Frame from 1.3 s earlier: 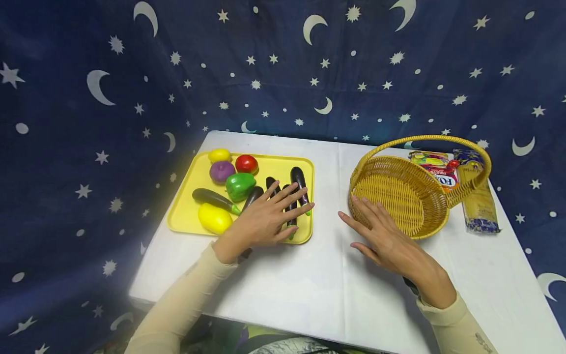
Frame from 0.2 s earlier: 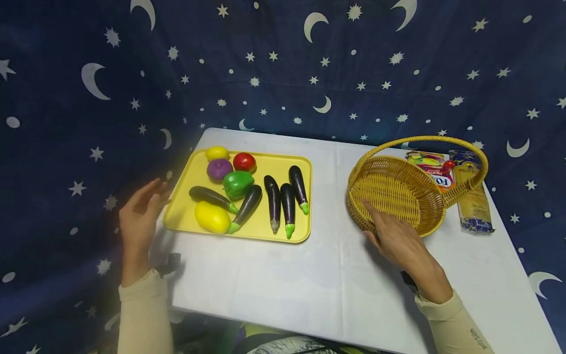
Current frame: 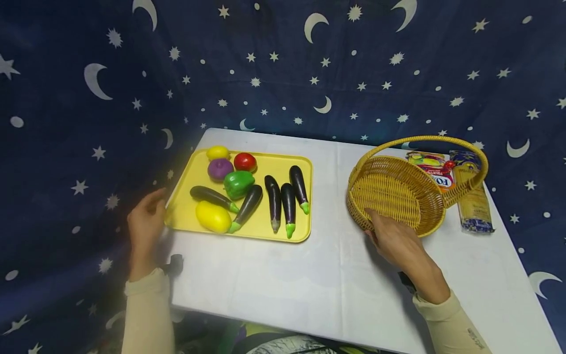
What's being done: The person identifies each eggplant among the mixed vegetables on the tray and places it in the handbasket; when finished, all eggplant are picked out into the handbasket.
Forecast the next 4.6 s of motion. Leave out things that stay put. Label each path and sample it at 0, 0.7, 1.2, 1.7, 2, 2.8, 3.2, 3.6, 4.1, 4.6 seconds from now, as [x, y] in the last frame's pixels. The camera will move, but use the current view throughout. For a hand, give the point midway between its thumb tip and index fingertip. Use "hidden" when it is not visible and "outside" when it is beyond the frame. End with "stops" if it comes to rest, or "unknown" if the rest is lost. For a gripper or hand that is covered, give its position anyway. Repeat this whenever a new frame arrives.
left hand: [161, 195] [170, 211] stops
right hand: [371, 222] [379, 228] [376, 229] [375, 232] [373, 234] [369, 234] [368, 234] [364, 232] [328, 208] [301, 197]

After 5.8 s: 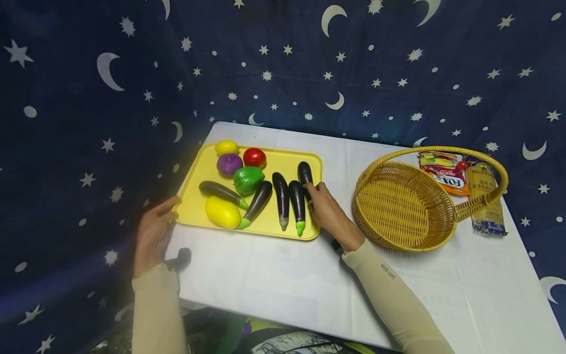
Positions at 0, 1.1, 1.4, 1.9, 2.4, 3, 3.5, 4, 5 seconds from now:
dark purple eggplant with green stem: [306, 179] [305, 181] [306, 180] [306, 180] [318, 189] [336, 196] [353, 199] [383, 201] [403, 182]
right hand: [309, 194] [319, 191] [322, 190] [324, 191] [336, 197] [357, 203] [379, 207] [412, 203] [420, 182]

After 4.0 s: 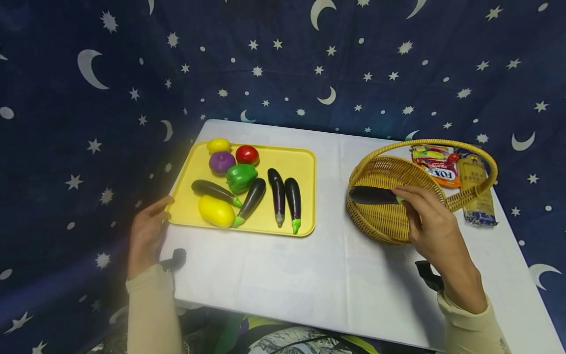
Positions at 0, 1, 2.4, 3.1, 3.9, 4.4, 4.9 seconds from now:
dark purple eggplant with green stem: [375, 196] [395, 176] [387, 172] [386, 180] [378, 182] stops
right hand: [404, 197] [412, 176] [410, 162] [406, 175] [397, 181] [399, 180] [400, 177]

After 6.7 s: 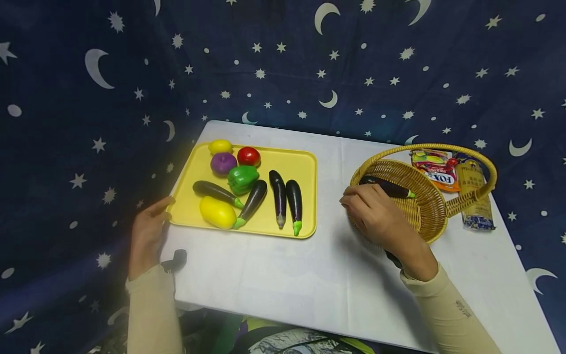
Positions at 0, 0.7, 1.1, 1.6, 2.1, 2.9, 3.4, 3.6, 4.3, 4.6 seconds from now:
right hand: [346, 204] [307, 217] [307, 218] [302, 218] [297, 224] [293, 228] [296, 226] [297, 224] [300, 219] [303, 218]

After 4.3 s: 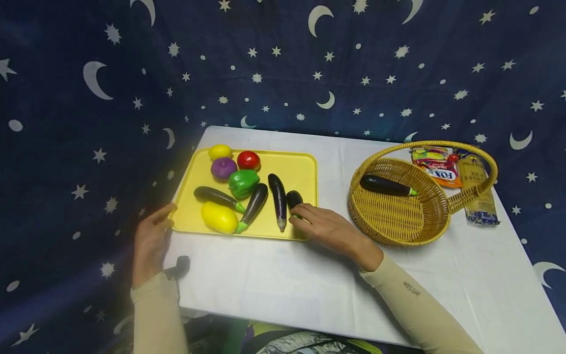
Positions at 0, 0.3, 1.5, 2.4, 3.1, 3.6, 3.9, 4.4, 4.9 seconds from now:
dark purple eggplant with green stem: [296, 204] [298, 204] [306, 208] [331, 204] [375, 193] [391, 187] [382, 184] [372, 183] [373, 185]
right hand: [301, 220] [304, 219] [320, 212] [351, 205] [397, 187] [409, 179] [398, 179] [386, 180] [388, 180]

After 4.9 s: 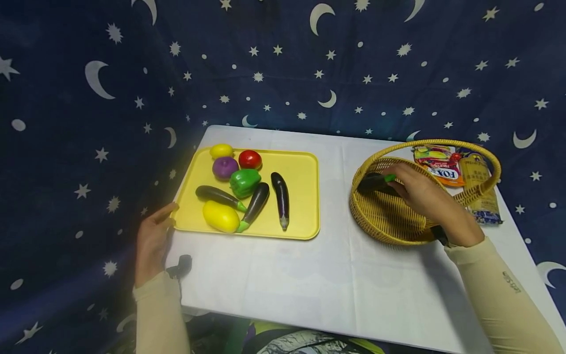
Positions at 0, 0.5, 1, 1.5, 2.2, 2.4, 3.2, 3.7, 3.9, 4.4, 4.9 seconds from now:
dark purple eggplant with green stem: [375, 184] [377, 184] [378, 189] [377, 193] [378, 194] [378, 194] [378, 193] [379, 194] stops
right hand: [390, 180] [396, 180] [402, 180] [397, 188] [396, 190] [395, 191] [398, 189] [398, 189] [394, 191] [355, 199] [311, 210]

